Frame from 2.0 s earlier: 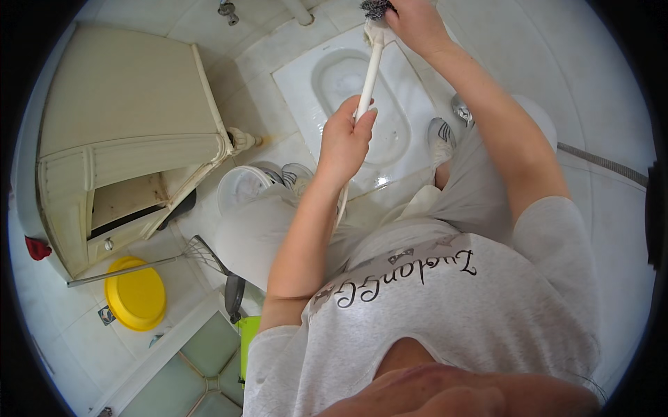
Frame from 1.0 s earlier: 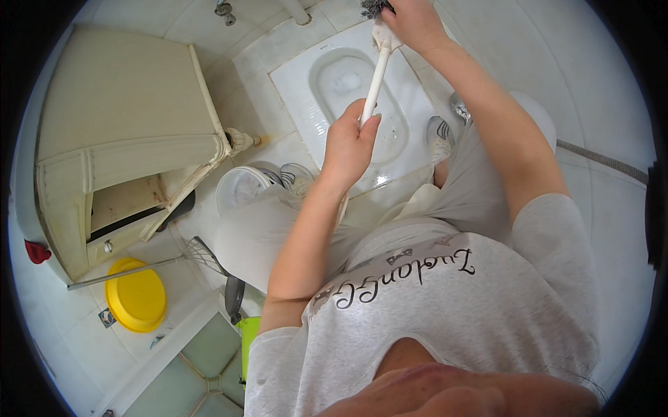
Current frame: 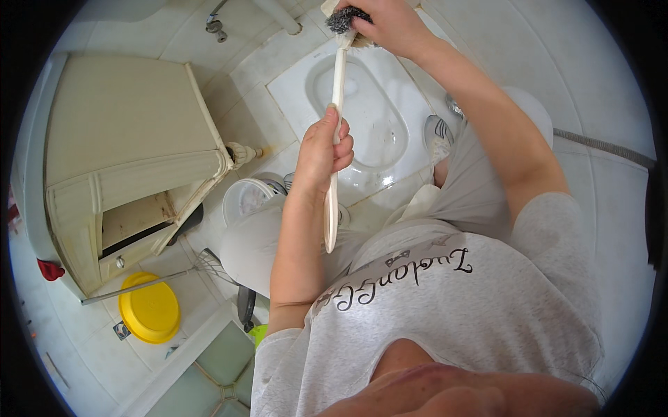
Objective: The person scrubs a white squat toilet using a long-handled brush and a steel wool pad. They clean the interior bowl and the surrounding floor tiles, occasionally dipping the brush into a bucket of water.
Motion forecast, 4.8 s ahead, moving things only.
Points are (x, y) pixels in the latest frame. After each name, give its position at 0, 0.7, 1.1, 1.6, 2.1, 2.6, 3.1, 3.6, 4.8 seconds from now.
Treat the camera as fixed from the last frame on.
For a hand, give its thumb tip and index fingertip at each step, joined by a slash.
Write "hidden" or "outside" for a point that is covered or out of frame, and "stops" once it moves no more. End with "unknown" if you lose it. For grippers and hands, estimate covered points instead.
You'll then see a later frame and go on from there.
white long-handled brush: (337, 115) (334, 115) (329, 115) (323, 113) (334, 118) (333, 121) (321, 116) (315, 116) (322, 123)
steel wool pad: (345, 20) (365, 19) (333, 29) (322, 67) (328, 65) (332, 32) (365, 26) (337, 62) (337, 40)
left hand: (332, 108)/(344, 134) (347, 115)/(342, 95) (342, 109)/(329, 82) (337, 105)/(319, 71) (344, 120)/(333, 94) (347, 118)/(334, 93) (336, 112)/(323, 86) (332, 115)/(317, 89) (332, 125)/(319, 105)
right hand: (354, 16)/(346, 5) (351, 15)/(347, 4) (340, 27)/(329, 17) (334, 62)/(325, 56) (336, 51)/(325, 47) (343, 33)/(336, 28) (362, 9)/outside (337, 53)/(331, 52) (343, 35)/(338, 32)

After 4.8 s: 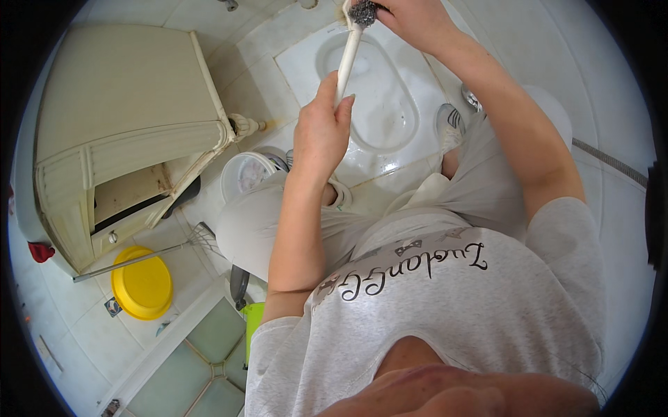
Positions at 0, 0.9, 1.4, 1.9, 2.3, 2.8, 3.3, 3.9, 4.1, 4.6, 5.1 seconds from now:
steel wool pad: (364, 14) (353, 38) (355, 18) (363, 13) (356, 22) (390, 5) (348, 25) (372, 14) (364, 13) (361, 9) (349, 42)
left hand: (349, 102)/(337, 80) (349, 102)/(338, 81) (351, 103)/(339, 84) (348, 97)/(334, 76) (351, 102)/(339, 82) (335, 85)/(331, 80) (342, 92)/(338, 81) (328, 77)/(336, 71) (335, 82)/(341, 74) (352, 82)/(343, 72) (354, 84)/(343, 66)
right hand: (371, 10)/(366, 6) (359, 34)/(349, 26) (364, 17)/(357, 10) (371, 12)/(363, 7) (363, 20)/(356, 15) outside (355, 26)/(350, 17) (376, 12)/(365, 1) (368, 16)/outside (372, 6)/outside (357, 41)/(338, 29)

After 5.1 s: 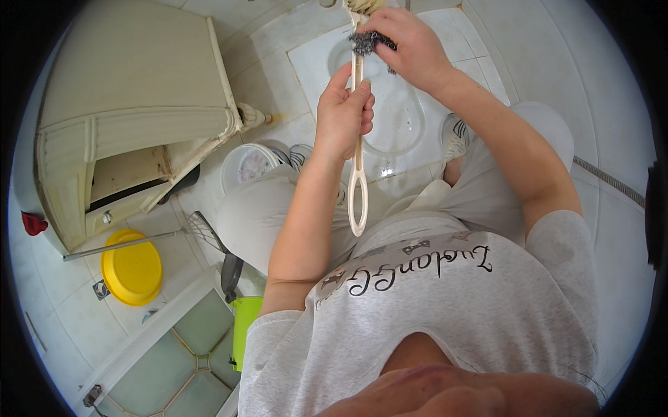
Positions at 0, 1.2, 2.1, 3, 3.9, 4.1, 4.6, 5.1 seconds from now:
white long-handled brush: (358, 104) (347, 97) (375, 111) (372, 123) (374, 122) (373, 121) (360, 103) (361, 111)
steel wool pad: (371, 44) (411, 18) (355, 28) (359, 50) (365, 29) (393, 2) (423, 11) (401, 11)
left hand: (370, 85)/(360, 66) (346, 67)/(348, 63) (392, 83)/(379, 67) (381, 83)/(362, 64) (387, 82)/(377, 63) (385, 81)/(375, 62) (371, 78)/(351, 52) (372, 77)/(358, 57)
right hand: (379, 44)/(362, 30) (397, 13)/(401, 2) (371, 21)/(358, 13) (377, 33)/(366, 24) (378, 26)/(369, 19) outside outside (397, 1)/outside

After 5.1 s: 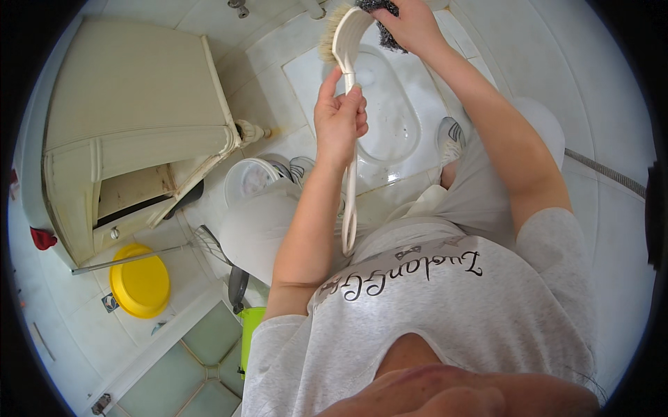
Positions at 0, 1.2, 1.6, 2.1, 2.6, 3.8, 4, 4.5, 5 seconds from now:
white long-handled brush: (351, 123) (342, 117) (350, 130) (351, 127) (347, 127) (355, 130) (352, 134) (355, 133) (360, 133)
steel wool pad: (384, 20) (386, 14) (359, 20) (371, 19) (374, 15) (344, 53) (339, 73) (349, 48) (359, 23)
left hand: (359, 89)/(345, 70) (339, 75)/(337, 62) (348, 87)/(350, 79) (345, 82)/(355, 67) (336, 77)/(356, 66) (356, 83)/(367, 85) (355, 87)/(363, 88) (362, 90)/(367, 89) (368, 90)/(374, 91)
right hand: (379, 10)/(378, 3) (385, 9)/outside (373, 20)/(357, 3) (375, 12)/outside (382, 3)/outside (354, 50)/(341, 42) (354, 63)/(337, 54) (359, 50)/(344, 42) (369, 23)/(363, 14)

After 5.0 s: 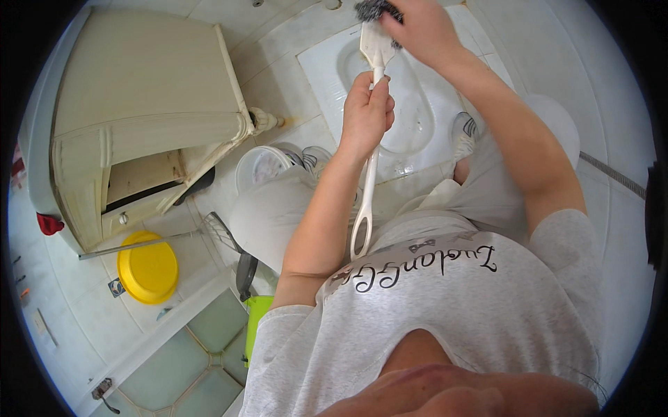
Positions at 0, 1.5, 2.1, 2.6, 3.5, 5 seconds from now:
white long-handled brush: (375, 123) (370, 122) (375, 130) (364, 118) (363, 118) (356, 113)
steel wool pad: (376, 13) (365, 51) (372, 26) (411, 20) (369, 44) (388, 15)
left hand: (385, 80)/(390, 81) (379, 82)/(377, 78) (388, 87)/(386, 83) (356, 75)/(372, 73) (368, 77)/(366, 62) (366, 73)/(355, 46)
right hand: (386, 13)/(380, 3) (373, 50)/(360, 41) (381, 27)/(375, 19) outside (382, 31)/(369, 17) (391, 13)/(387, 0)

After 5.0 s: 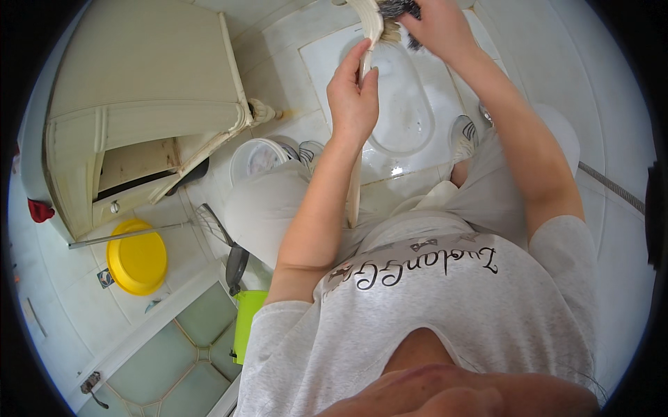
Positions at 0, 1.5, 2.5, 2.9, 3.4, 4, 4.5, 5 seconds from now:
white long-handled brush: (361, 109) (166, 169) (260, 110) (350, 100) (356, 91) (332, 52) (334, 49) (343, 55)
steel wool pad: (401, 15) (393, 69) (279, 169) (297, 172) (260, 152) stops
grey cleaning cloth: (263, 161) (263, 161) (263, 161) (280, 170) (239, 144) (336, 77) (331, 74) (240, 98)
left hand: (374, 71)/(365, 43) (119, 174)/(119, 175) (271, 156)/(270, 153) (281, 162)/(271, 156) (241, 142)/(232, 132) (339, 91)/(339, 72) (328, 81)/(323, 68) (230, 95)/(216, 92)
right hand: (404, 13)/outside (372, 64)/(377, 68) (307, 114)/(317, 107) (399, 117)/(414, 117) (362, 106)/(370, 113) (337, 62)/(329, 71) (331, 64)/(325, 69) (358, 65)/(343, 75)

